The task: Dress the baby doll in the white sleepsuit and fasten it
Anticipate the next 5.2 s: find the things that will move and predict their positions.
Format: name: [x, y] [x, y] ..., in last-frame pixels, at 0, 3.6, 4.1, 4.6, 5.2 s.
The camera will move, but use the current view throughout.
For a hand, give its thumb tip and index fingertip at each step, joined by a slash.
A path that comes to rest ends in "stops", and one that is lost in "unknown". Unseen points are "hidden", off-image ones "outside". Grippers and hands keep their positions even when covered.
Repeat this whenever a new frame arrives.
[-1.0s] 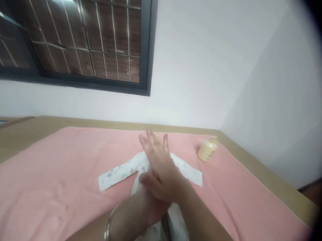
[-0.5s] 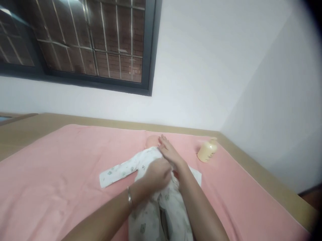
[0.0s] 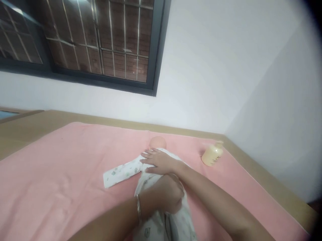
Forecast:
right hand: [146, 172]/[140, 163] [160, 163]/[154, 154] [146, 162]/[139, 161] [160, 161]/[155, 154] [161, 151]/[164, 156]

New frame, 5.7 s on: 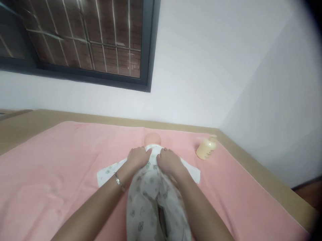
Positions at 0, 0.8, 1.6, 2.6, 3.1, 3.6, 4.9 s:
right hand: [159, 154]/[161, 155] [154, 155]/[155, 157] [160, 145]/[160, 152] [158, 145]/[159, 151] [156, 152]/[157, 154] [156, 146]/[159, 150] [157, 145]/[159, 150]

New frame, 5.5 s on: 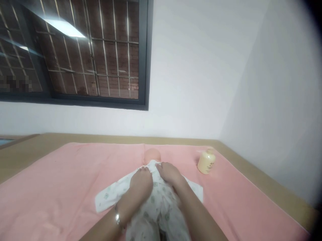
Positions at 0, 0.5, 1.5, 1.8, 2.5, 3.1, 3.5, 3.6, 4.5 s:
left hand: [147, 175]/[149, 174] [149, 168]/[145, 171] [149, 165]/[147, 170] [149, 170]/[147, 172] [150, 171]/[145, 174] [151, 164]/[146, 172] stops

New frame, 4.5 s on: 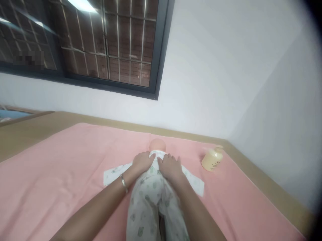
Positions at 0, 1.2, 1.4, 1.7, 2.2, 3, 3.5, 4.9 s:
left hand: [155, 153]/[151, 158] [157, 153]/[151, 158] [159, 157]/[152, 158] [157, 154]/[152, 158] [158, 156]/[153, 158] [157, 156]/[151, 159] [158, 153]/[152, 157] [175, 198]/[170, 200]
right hand: [159, 157]/[165, 156] [158, 158]/[163, 158] [162, 154]/[164, 157] [162, 155]/[164, 158] [164, 153]/[162, 159] [159, 157]/[164, 161] [162, 153]/[165, 159] [159, 150]/[152, 144]

